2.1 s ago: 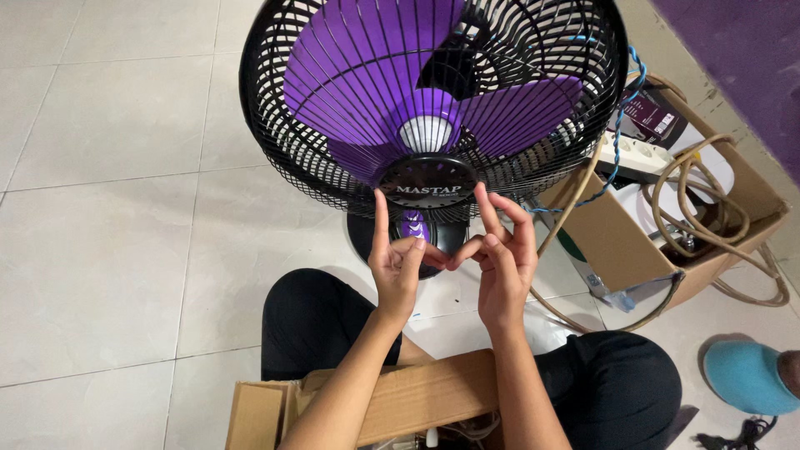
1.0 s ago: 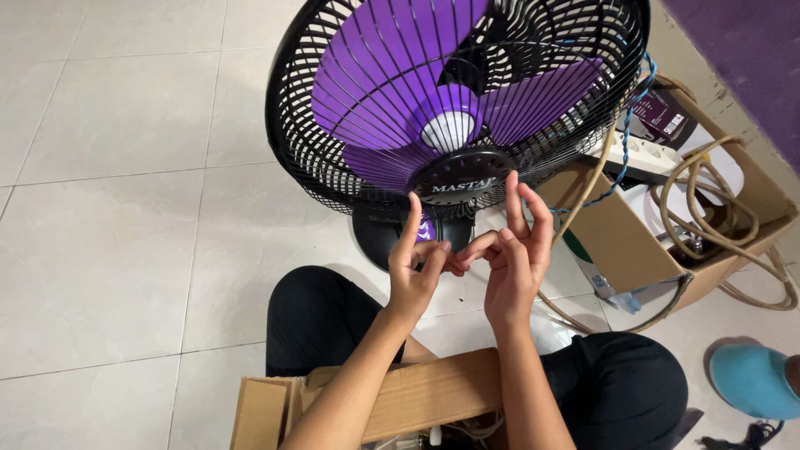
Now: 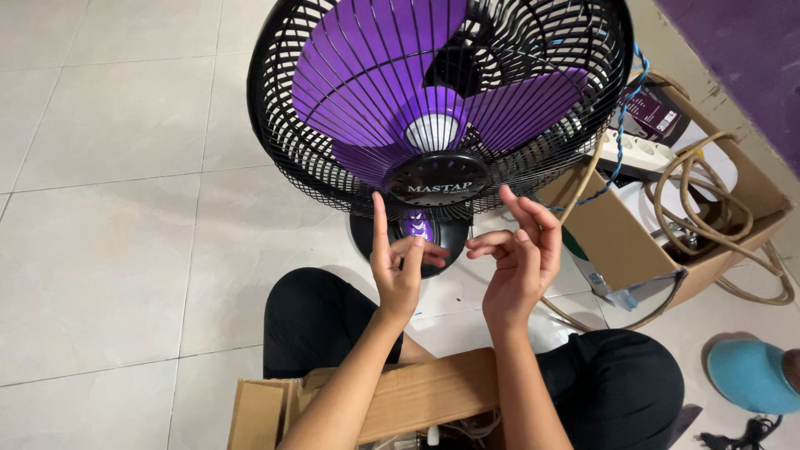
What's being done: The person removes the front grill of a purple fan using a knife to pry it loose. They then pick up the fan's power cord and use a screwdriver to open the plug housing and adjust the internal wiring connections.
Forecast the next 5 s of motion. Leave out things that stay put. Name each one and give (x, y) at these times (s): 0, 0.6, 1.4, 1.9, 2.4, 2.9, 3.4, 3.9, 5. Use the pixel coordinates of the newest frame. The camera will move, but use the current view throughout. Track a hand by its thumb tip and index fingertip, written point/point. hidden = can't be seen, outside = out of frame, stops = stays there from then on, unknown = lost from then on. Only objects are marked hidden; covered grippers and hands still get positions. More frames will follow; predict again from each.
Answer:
round black wire fan grill: (439, 180) (408, 178) (406, 179) (447, 179) (443, 181) (440, 179) (440, 180) (441, 181) (427, 179)
left hand: (417, 237)/(373, 197) (395, 222)/(345, 186) (400, 220)/(354, 180) (425, 230)/(398, 188) (435, 237)/(388, 189) (440, 245)/(391, 199) (433, 244)/(389, 197) (422, 243)/(388, 193) (432, 241)/(381, 195)
right hand: (523, 233)/(523, 205) (519, 234)/(517, 205) (509, 231)/(489, 220) (503, 230)/(494, 197) (484, 229)/(481, 193) (484, 228)/(477, 197) (464, 231)/(475, 195) (460, 232)/(470, 200) (472, 228)/(477, 187)

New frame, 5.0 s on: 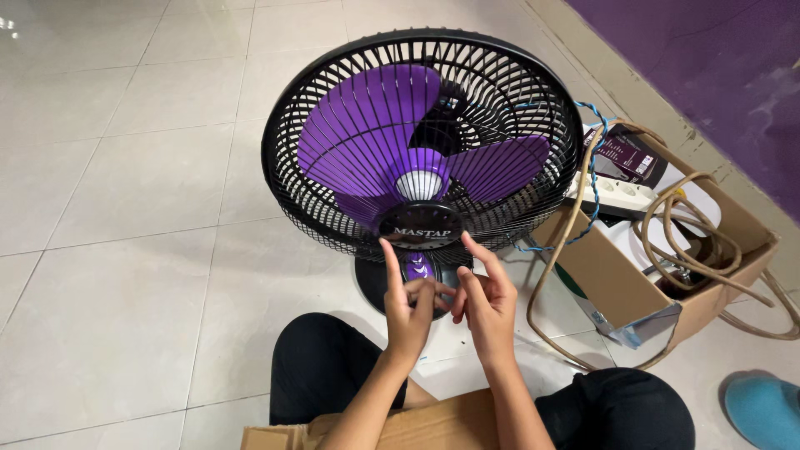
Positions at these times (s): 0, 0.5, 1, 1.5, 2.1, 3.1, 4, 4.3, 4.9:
black table fan with purple blades: (420, 180) (424, 178) (412, 157) (407, 168) (407, 168) (407, 168) (366, 181) (362, 175) (375, 173)
round black wire fan grill: (421, 226) (429, 226) (416, 203) (412, 213) (412, 213) (412, 213) (378, 223) (370, 216) (380, 211)
steel kitchen knife: outside outside outside outside outside (599, 257) (558, 265) (560, 263) (537, 274)
small cardboard box with foil and cables: (419, 431) (419, 431) (419, 431) (419, 431) outside hidden hidden hidden (426, 380)
left hand: (427, 282)/(380, 242) (438, 295)/(389, 248) (430, 295)/(396, 247) (505, 361)/(505, 334) (517, 449)/outside (497, 68)/(520, 54) (559, 132)/(554, 65) (558, 144)/(561, 74) (547, 143)/(557, 78)
right hand: (461, 269)/(463, 232) (463, 280)/(470, 238) (713, 314)/(693, 299) outside outside (619, 307)/(599, 300) (569, 306)/(574, 305) (585, 302)/(596, 297) (571, 292)/(546, 311)

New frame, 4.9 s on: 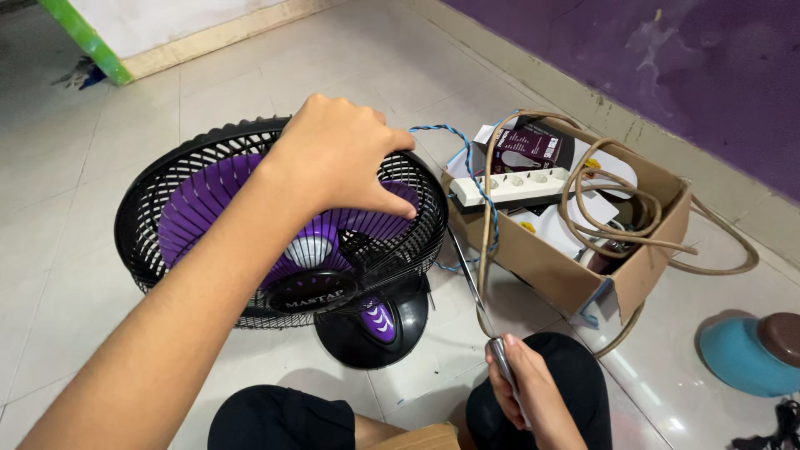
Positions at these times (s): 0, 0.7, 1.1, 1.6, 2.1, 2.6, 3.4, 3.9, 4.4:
black table fan with purple blades: (309, 247) (304, 245) (307, 246) (306, 247) (312, 253) (334, 235) (342, 245) (350, 241) (351, 238)
round black wire fan grill: (312, 292) (309, 292) (311, 292) (311, 292) (318, 298) (331, 283) (325, 293) (339, 290) (341, 288)
steel kitchen knife: (484, 315) (491, 310) (510, 299) (517, 291) (515, 333) (475, 283) (260, 280) (403, 245) (480, 174)
left hand: (407, 218)/(403, 148) (406, 219)/(405, 150) (403, 219)/(399, 151) (400, 220)/(402, 153) (405, 211)/(401, 149) (259, 200)/(262, 93) (222, 208)/(224, 120) (256, 210)/(245, 119) (260, 218)/(245, 119)
right hand: (509, 336)/(492, 363) (511, 318)/(496, 349) (532, 299)/(527, 336) (546, 289)/(544, 317) (535, 357)/(519, 376) (568, 323)/(553, 318) (495, 291)/(513, 323) (571, 232)/(592, 278) (582, 148)/(632, 200)

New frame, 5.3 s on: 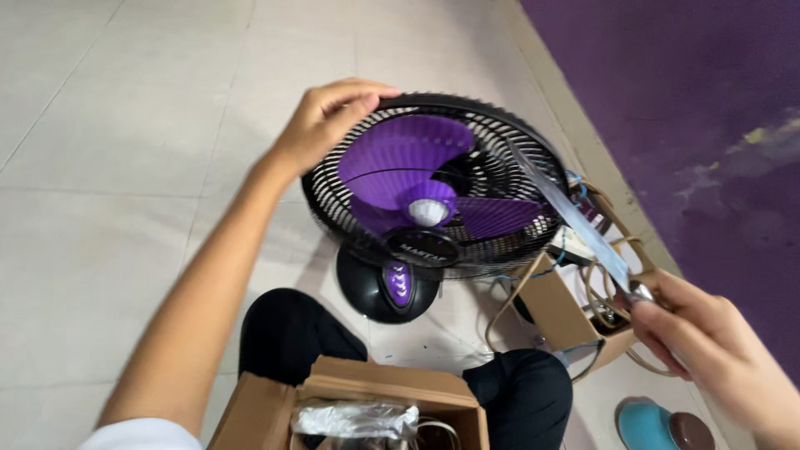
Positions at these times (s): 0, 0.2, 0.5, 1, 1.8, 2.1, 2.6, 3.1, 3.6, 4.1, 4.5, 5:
black table fan with purple blades: (428, 209) (421, 203) (417, 206) (416, 211) (413, 214) (404, 219) (410, 225) (437, 211) stops
round black wire fan grill: (422, 246) (419, 242) (419, 243) (419, 249) (422, 251) (413, 256) (417, 263) (443, 249) stops
steel kitchen knife: (600, 250) (536, 231) (502, 228) (497, 224) (383, 131) (375, 151) (381, 149) (330, 321) (322, 304) (304, 304) (249, 299) (227, 267)
left hand: (381, 101)/(397, 97) (360, 119)/(371, 101) (360, 124)/(365, 107) (359, 123)/(362, 114) (354, 126)/(355, 120) (344, 128)/(346, 128) (348, 137)/(355, 133) (305, 212)/(311, 195) (305, 219)/(309, 203) (299, 220)/(309, 204) (301, 220)/(307, 203) (307, 223)/(309, 208)
right hand: (648, 308)/(631, 307) (570, 290)/(570, 279) (532, 284)/(533, 268) (526, 280)/(528, 274) (406, 179)/(432, 158) (397, 201)/(424, 181) (405, 207)/(424, 184) (337, 335)/(330, 356) (329, 315)/(319, 345) (301, 316)/(295, 338) (233, 301)/(221, 324) (202, 269)/(196, 284)

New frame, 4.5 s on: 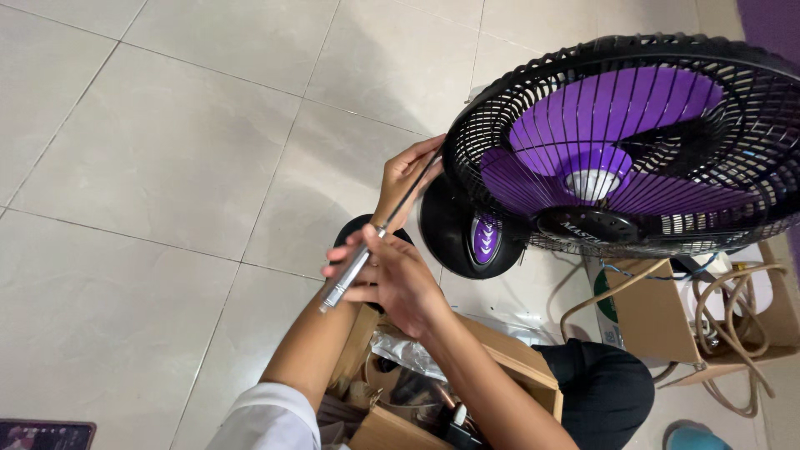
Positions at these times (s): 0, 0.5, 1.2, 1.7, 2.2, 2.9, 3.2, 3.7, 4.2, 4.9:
black table fan with purple blades: (591, 180) (591, 180) (598, 181) (714, 206) (716, 214) (636, 197) (615, 192) (585, 185) (573, 165) (573, 165)
round black wire fan grill: (588, 226) (588, 228) (592, 227) (694, 252) (763, 269) (739, 267) (743, 271) (748, 275) (716, 280) (645, 293)
steel kitchen knife: (385, 228) (362, 187) (428, 244) (733, 379) (695, 350) (678, 347) (680, 343) (694, 354) (724, 374) outside
left hand: (433, 154)/(442, 136) (439, 160)/(441, 143) (443, 164)/(444, 152) (647, 144)/(657, 105) outside outside/(786, 65) outside/(793, 69) outside (773, 186)/(747, 96) (626, 278)/(599, 182)
right hand: (371, 226)/(350, 245) (340, 182)/(329, 196) (378, 288)/(360, 294) (720, 408)/(706, 400) (694, 378)/(682, 380) (674, 374)/(668, 382) (673, 366)/(670, 374) (695, 377)/(694, 387) (733, 405)/(723, 409) outside

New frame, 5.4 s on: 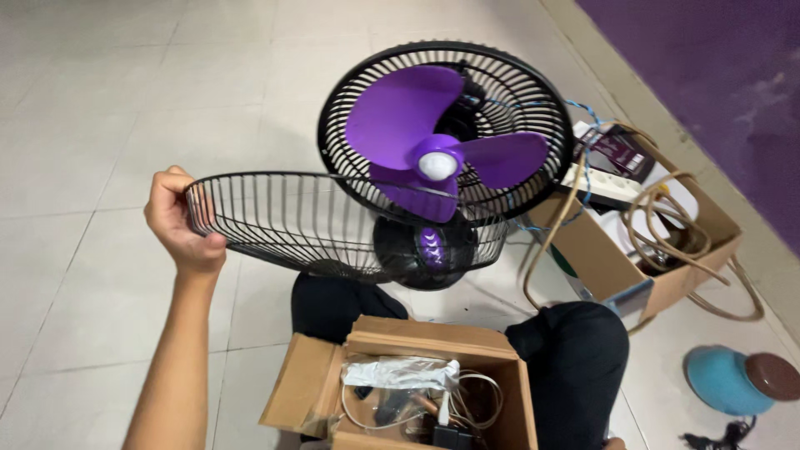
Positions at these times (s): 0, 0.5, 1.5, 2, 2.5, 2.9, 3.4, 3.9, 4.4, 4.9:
round black wire fan grill: (340, 256) (292, 250) (147, 204) (234, 232) (248, 237) (260, 242) (276, 243) (297, 243) stops
small cardboard box with foil and cables: (425, 390) (425, 390) (425, 390) (425, 390) (425, 390) (425, 390) (414, 369) (396, 353) (422, 344) (432, 315)
left hand: (225, 239)/(197, 200) (140, 235)/(179, 217) (111, 283)/(143, 283) (171, 282)/(196, 300) (188, 285)/(201, 304) (210, 294)/(215, 314) (235, 278)/(220, 295) (395, 339)/(407, 308) (433, 329)/(433, 324) (450, 205)/(460, 202)

